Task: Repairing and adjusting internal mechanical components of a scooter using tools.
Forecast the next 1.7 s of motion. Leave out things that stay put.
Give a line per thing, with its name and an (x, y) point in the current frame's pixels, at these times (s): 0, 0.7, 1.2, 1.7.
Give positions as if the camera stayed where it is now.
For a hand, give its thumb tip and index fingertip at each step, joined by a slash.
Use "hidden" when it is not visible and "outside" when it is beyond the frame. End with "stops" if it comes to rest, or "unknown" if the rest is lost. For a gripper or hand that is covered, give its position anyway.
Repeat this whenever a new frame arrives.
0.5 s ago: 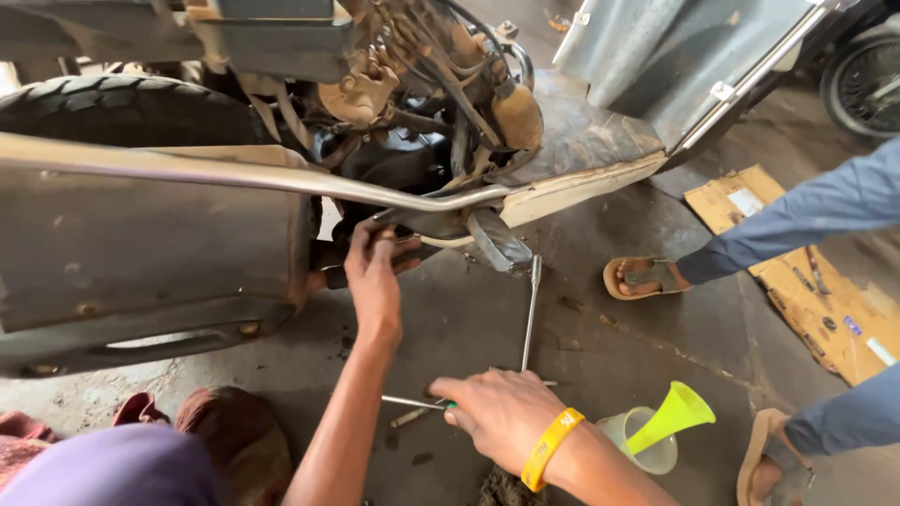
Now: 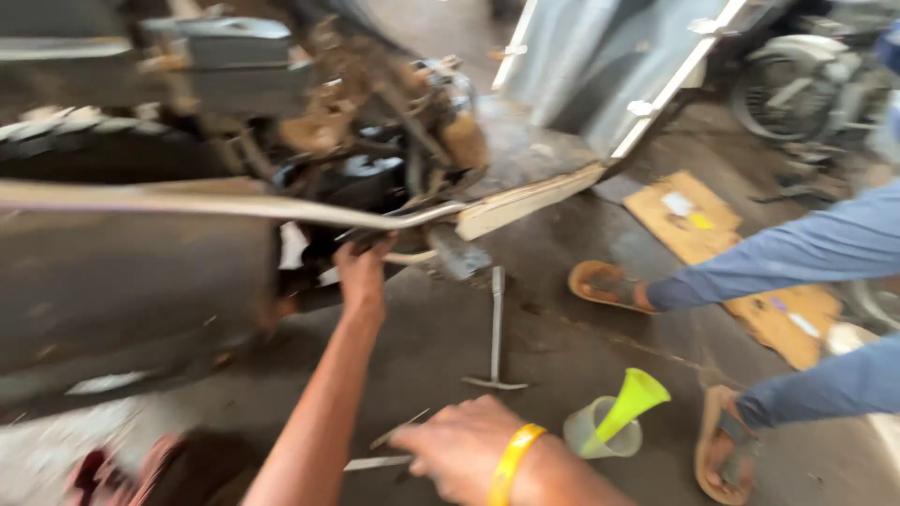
green-handled screwdriver: (405, 460) (435, 340) (407, 203) (392, 197)
left hand: (389, 239)/(382, 237) (390, 239)/(385, 226) (383, 228)/(385, 204) (374, 231)/(387, 205)
right hand: (428, 469)/(403, 444) (439, 360)/(436, 339) (419, 218)/(418, 199) (409, 211)/(406, 205)

